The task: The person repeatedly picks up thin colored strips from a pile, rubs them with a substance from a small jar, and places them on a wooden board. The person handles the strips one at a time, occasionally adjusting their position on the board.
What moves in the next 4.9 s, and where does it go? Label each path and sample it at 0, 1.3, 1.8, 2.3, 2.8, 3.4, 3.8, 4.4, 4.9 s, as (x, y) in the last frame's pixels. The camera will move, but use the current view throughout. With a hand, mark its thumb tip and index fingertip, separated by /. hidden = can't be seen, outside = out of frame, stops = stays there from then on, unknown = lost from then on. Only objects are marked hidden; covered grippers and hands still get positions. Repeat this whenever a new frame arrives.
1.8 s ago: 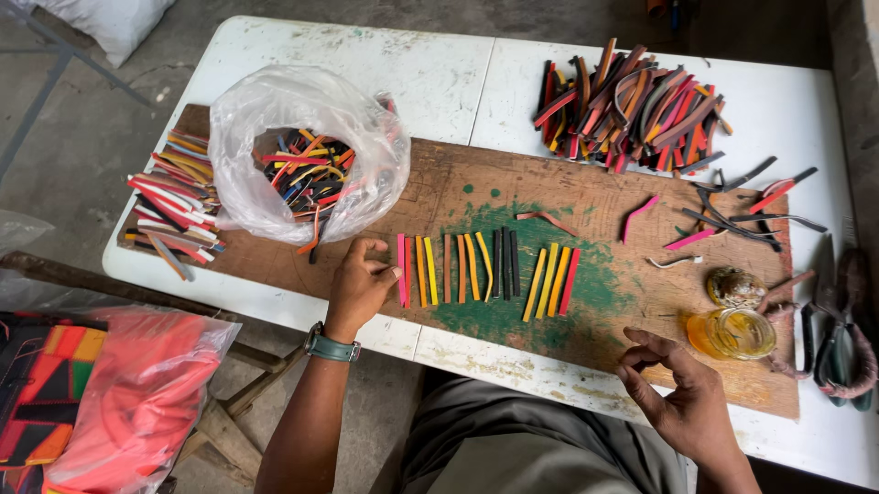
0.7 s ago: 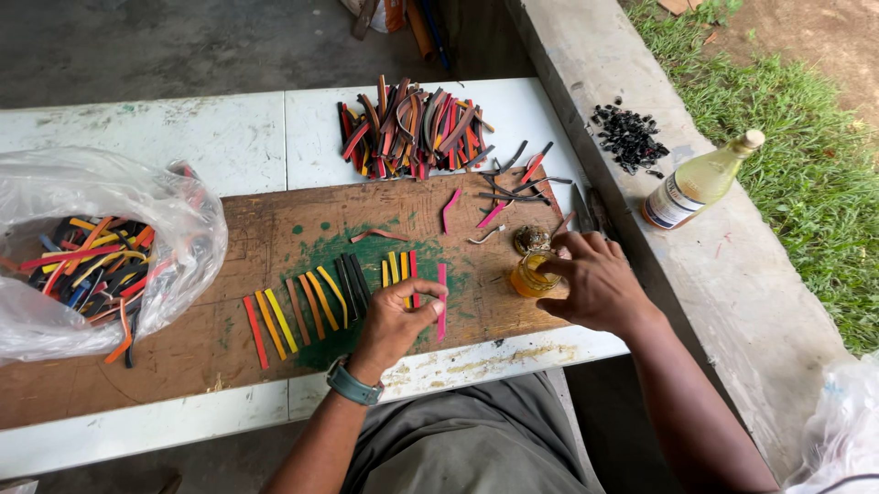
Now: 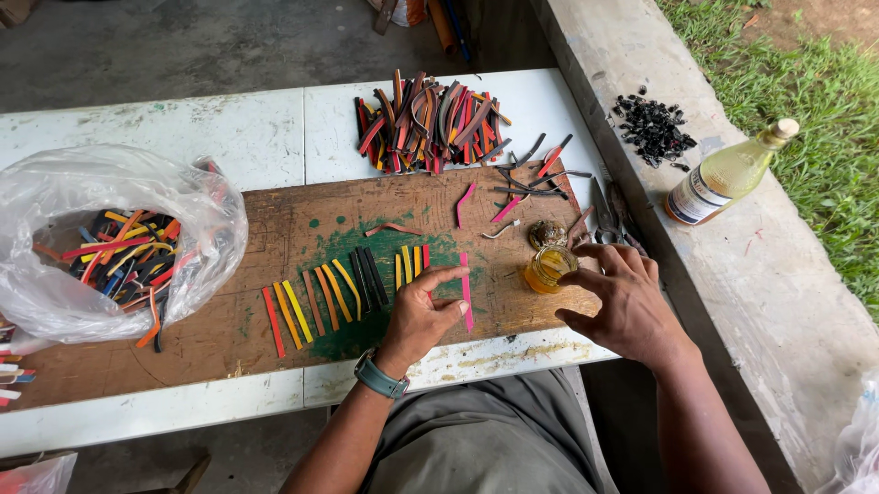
straight pink strip: (466, 291) (487, 331) (484, 326) (480, 317) (483, 316) (480, 316) (474, 306) (476, 301) (481, 300)
left hand: (464, 304)/(467, 270) (479, 329)/(488, 282) (471, 327)/(480, 282) (472, 333)/(473, 289) (473, 332)/(482, 281) (470, 328)/(479, 277) (467, 322)/(472, 278) (468, 320)/(473, 269) (473, 329)/(480, 268)
right hand: (563, 316)/(562, 282) (522, 350)/(511, 285) (511, 357)/(502, 307) (560, 291)/(558, 277) (531, 355)/(514, 281) (515, 366)/(493, 304) (522, 379)/(507, 319) (499, 383)/(479, 331) (506, 390)/(492, 344)

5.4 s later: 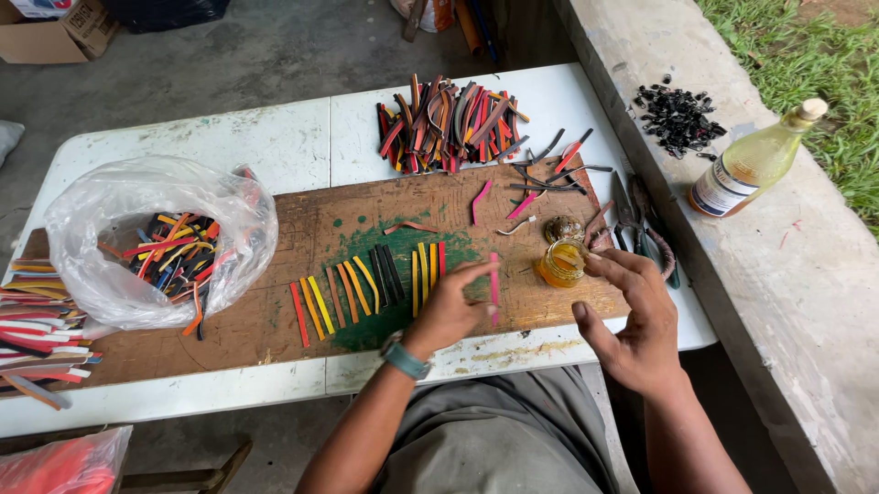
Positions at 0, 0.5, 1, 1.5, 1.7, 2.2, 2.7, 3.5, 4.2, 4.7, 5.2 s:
bent pink strip: (478, 200) (477, 186) (470, 227) (470, 281) (478, 280) (481, 280) (472, 290) (494, 311) (504, 317) (501, 316) (497, 317)
left hand: (496, 305)/(499, 258) (475, 198)/(465, 192) (471, 235)/(462, 231) (469, 280)/(467, 278) (477, 292)/(483, 276) (481, 287)/(480, 266) (468, 299)/(464, 286) (487, 319)/(496, 281) (490, 325)/(503, 283) (488, 326)/(502, 283) (483, 325)/(495, 283)
right hand: (578, 305)/(592, 262) (578, 275)/(579, 249) (624, 267)/(634, 238) (615, 276)/(628, 247) (613, 279)/(626, 250) (567, 292)/(563, 255) (567, 298)/(564, 261) (558, 358)/(540, 292) (540, 352)/(523, 289) (532, 352)/(515, 293) (532, 347)/(519, 296)

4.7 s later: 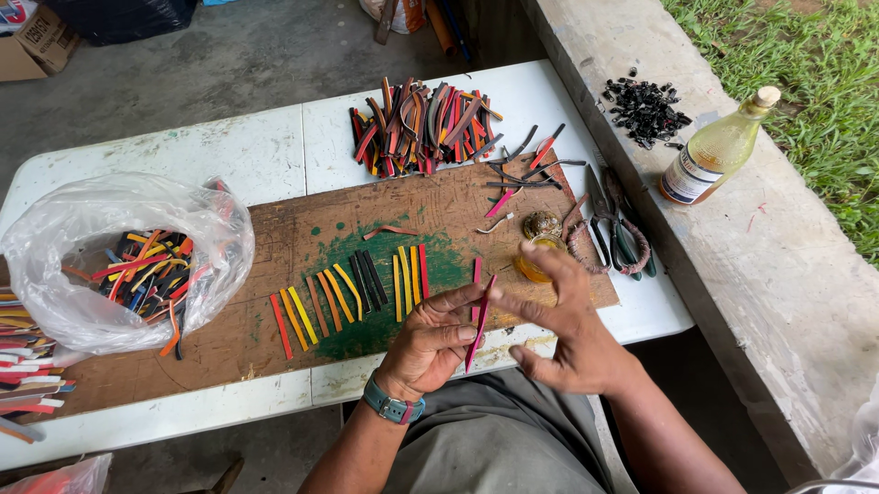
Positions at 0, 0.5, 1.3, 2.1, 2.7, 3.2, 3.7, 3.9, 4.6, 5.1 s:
bent pink strip: (481, 322) (477, 325) (474, 304) (481, 300) (486, 307) (479, 301) (475, 295) (477, 302) (483, 311) (463, 300)
left hand: (471, 333)/(483, 289) (466, 332)/(477, 290) (461, 325)/(464, 288) (465, 314)/(468, 293) (470, 328)/(477, 298) (464, 319)/(471, 292) (459, 310)/(459, 289) (464, 316)/(464, 294) (469, 325)/(467, 302) (456, 317)/(453, 298)
right hand: (515, 357)/(495, 299) (515, 352)/(499, 302) (556, 282)/(552, 264) (533, 352)/(532, 290) (509, 348)/(502, 291) (499, 364)/(487, 319) (499, 387)/(485, 346) (495, 366)/(484, 325) (498, 364)/(488, 314) (571, 290)/(582, 241)

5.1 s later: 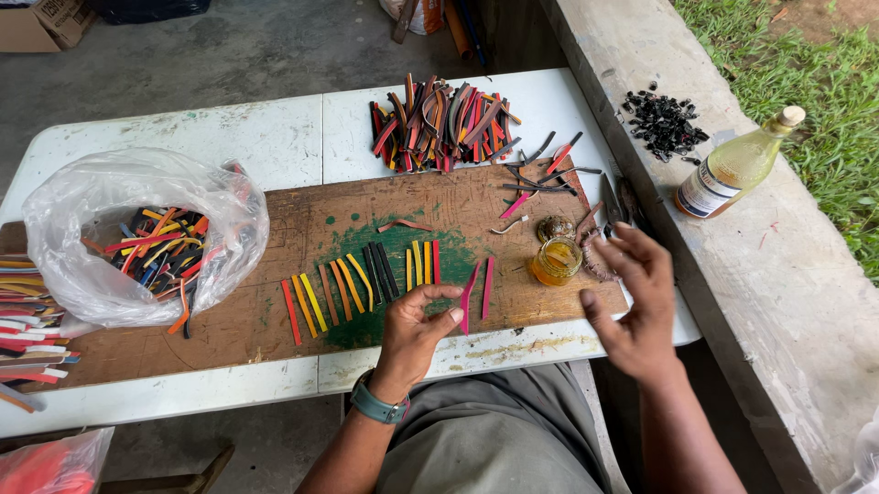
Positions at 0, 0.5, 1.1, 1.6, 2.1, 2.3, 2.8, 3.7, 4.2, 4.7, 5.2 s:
bent pink strip: (467, 298) (466, 280) (470, 282) (476, 277) stops
orange-tan strip: hidden hidden hidden hidden hidden hidden hidden (573, 162) (582, 168) (559, 180) (530, 258)
small glass jar of amber glue: (555, 261) (555, 261) (555, 261) (568, 264) (563, 278) (556, 271) (542, 275) stops
crusty round jar lid: (555, 229) (555, 229) (578, 209) (587, 257) (607, 268) (615, 202) (562, 217) stops
short pink strip: (515, 206) (515, 206) (515, 206) (515, 206) (515, 206) (515, 206) (515, 206) (541, 170) (533, 177) stops
left hand: (462, 312)/(460, 294) (461, 301)/(459, 271) (467, 302)/(464, 286) (583, 289)/(561, 249) (578, 311)/(555, 259) (572, 297)/(546, 252) (512, 225)/(504, 205) (538, 147)/(544, 150) (540, 149)/(531, 150) (540, 164)/(547, 160) (514, 285)/(506, 275)
right hand: (581, 291)/(596, 244) (583, 242)/(564, 209) (586, 219)/(588, 194) (594, 277)/(590, 243) (613, 283)/(607, 256) (623, 211)/(664, 161) (569, 240)/(576, 175) (593, 188)/(659, 136) (597, 181)/(658, 140) (587, 208)/(634, 156) (546, 233)/(567, 166)

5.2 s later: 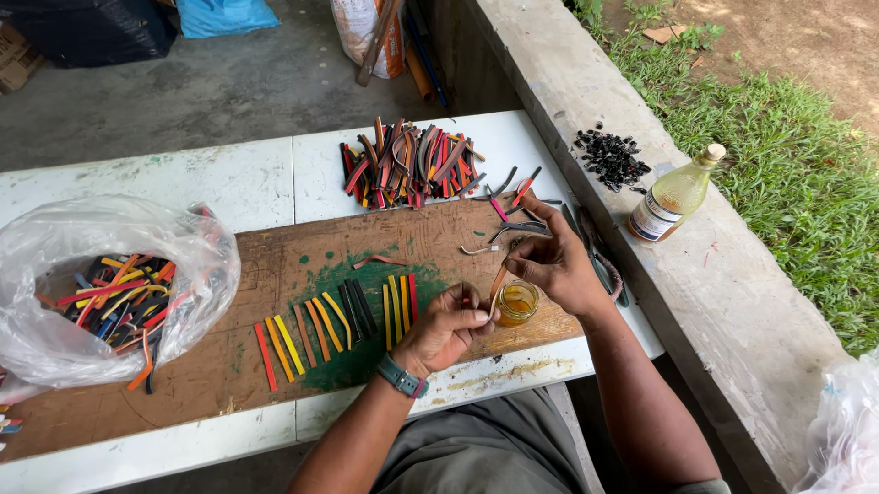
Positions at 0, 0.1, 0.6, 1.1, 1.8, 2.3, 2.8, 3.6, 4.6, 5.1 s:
orange-tan strip: (496, 291) (494, 297) (418, 312) (426, 326) (452, 332) (454, 325) (440, 321) (461, 320) (451, 316) (438, 347)
left hand: (482, 317)/(474, 308) (485, 328)/(476, 319) (436, 341)/(442, 329) (427, 352)/(421, 343) (451, 348)/(448, 329) (445, 345)/(439, 313) (443, 334)/(431, 331) (460, 338)/(461, 319) (452, 342)/(448, 306) (436, 372)/(432, 319)
right hand: (510, 266)/(524, 202) (501, 272)/(510, 208) (518, 337)/(509, 298) (519, 337)/(507, 289) (517, 387)/(488, 321) (512, 370)/(499, 303) (453, 343)/(476, 287) (470, 344)/(499, 289) (472, 352)/(487, 300) (498, 374)/(470, 306)

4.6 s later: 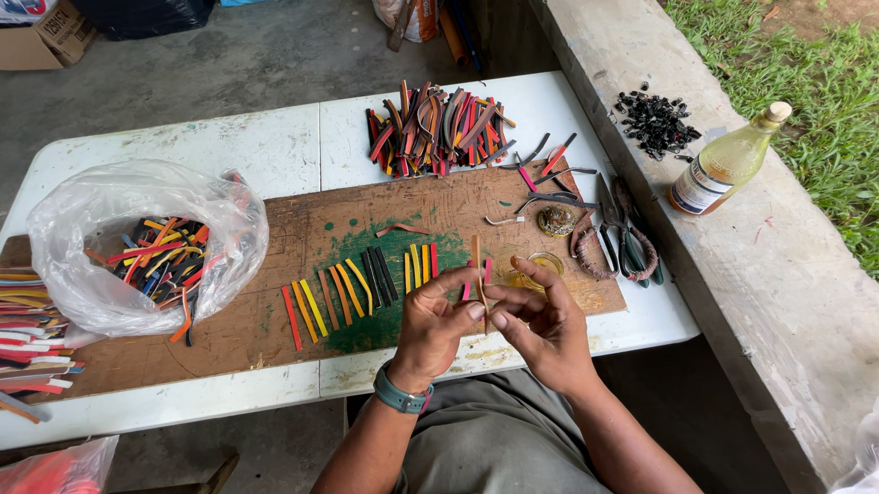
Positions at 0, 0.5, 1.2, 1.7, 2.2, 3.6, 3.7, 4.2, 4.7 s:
orange-tan strip: (481, 284) (467, 313) (463, 319) (463, 317) (467, 310) (479, 304) (479, 301) (476, 286) (474, 286)
left hand: (481, 309)/(478, 273) (463, 337)/(462, 286) (453, 343)/(460, 291) (454, 338)/(464, 289) (457, 334)/(461, 286) (472, 324)/(477, 278) (470, 324)/(475, 278) (474, 309)/(469, 263) (468, 309)/(461, 262)
right hand: (501, 320)/(519, 269) (527, 341)/(501, 273) (517, 358)/(497, 302) (496, 374)/(484, 314) (542, 316)/(544, 291) (501, 354)/(496, 301) (504, 363)/(489, 315) (495, 370)/(486, 308) (556, 300)/(556, 282)

